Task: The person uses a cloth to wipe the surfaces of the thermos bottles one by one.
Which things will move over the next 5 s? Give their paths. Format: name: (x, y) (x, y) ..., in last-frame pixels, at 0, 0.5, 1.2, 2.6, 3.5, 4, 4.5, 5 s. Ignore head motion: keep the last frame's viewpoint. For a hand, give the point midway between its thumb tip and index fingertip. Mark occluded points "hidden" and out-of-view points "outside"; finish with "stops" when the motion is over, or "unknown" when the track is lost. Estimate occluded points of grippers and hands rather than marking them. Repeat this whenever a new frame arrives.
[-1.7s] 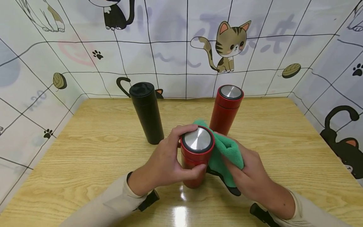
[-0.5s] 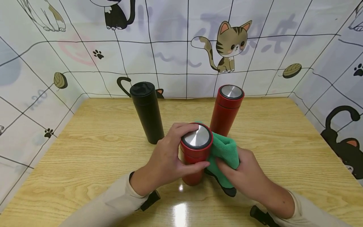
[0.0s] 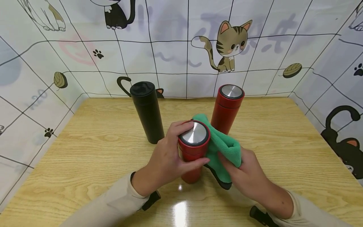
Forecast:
left hand: (201, 143) (198, 141) (196, 140) (199, 138) (199, 138) (199, 138) (198, 137) (194, 137)

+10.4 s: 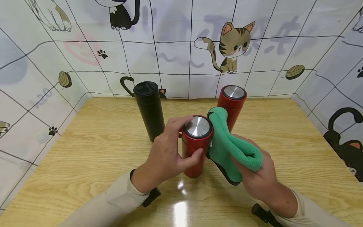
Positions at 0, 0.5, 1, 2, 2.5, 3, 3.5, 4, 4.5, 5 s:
red thermos with silver lid: (196, 147) (195, 147) (191, 145) (195, 146) (195, 146) (194, 145) (195, 145) (191, 145) (192, 144) (187, 148)
green cleaning cloth: (229, 146) (226, 149) (221, 155) (225, 151) (226, 150) (224, 154) (226, 152) (220, 157) (219, 163) (221, 164)
right hand: (232, 145) (228, 145) (221, 147) (226, 146) (228, 145) (225, 146) (227, 145) (219, 149) (217, 145) (222, 143)

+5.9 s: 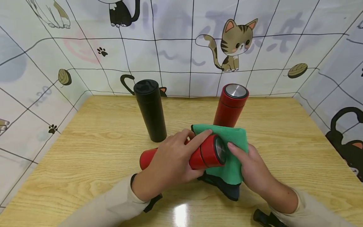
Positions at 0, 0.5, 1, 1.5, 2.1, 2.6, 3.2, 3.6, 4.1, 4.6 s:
red thermos with silver lid: (184, 155) (181, 157) (180, 155) (179, 154) (184, 154) (169, 147) (169, 147) (171, 151) (175, 114) (180, 114)
green cleaning cloth: (228, 160) (226, 144) (223, 145) (222, 144) (221, 167) (214, 177) (210, 186) (211, 185) (211, 189) (211, 189)
left hand: (210, 150) (205, 149) (202, 147) (200, 146) (204, 143) (177, 131) (175, 134) (177, 139) (183, 102) (187, 99)
right hand: (225, 141) (226, 144) (222, 146) (221, 148) (221, 143) (210, 153) (205, 159) (206, 156) (208, 170) (208, 173)

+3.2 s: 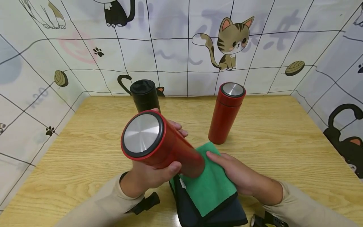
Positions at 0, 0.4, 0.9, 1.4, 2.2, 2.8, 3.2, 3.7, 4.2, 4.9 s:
red thermos with silver lid: (166, 148) (168, 151) (171, 114) (178, 113) stops
red thermos with silver lid: (226, 113) (226, 113) (226, 113) (226, 113) (226, 113) (226, 113) (226, 113) (227, 114) (210, 129) (185, 136)
green cleaning cloth: (208, 186) (209, 184) (210, 188) (209, 189) (208, 189) (208, 192) (209, 193) (208, 192) (213, 193) (231, 166)
left hand: (171, 134) (173, 139) (179, 102) (184, 99) (184, 98) (215, 112) (226, 104) (230, 106) (213, 122) (188, 127)
right hand: (203, 159) (204, 156) (206, 170) (206, 173) (205, 173) (205, 175) (204, 178) (205, 177) (210, 179) (232, 150)

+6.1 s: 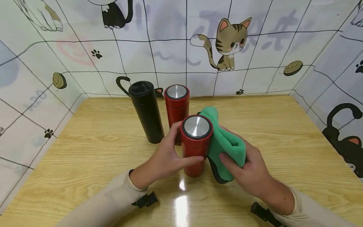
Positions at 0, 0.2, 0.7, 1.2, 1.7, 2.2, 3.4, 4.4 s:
green cleaning cloth: (223, 146) (222, 152) (223, 149) (225, 147) (221, 151) stops

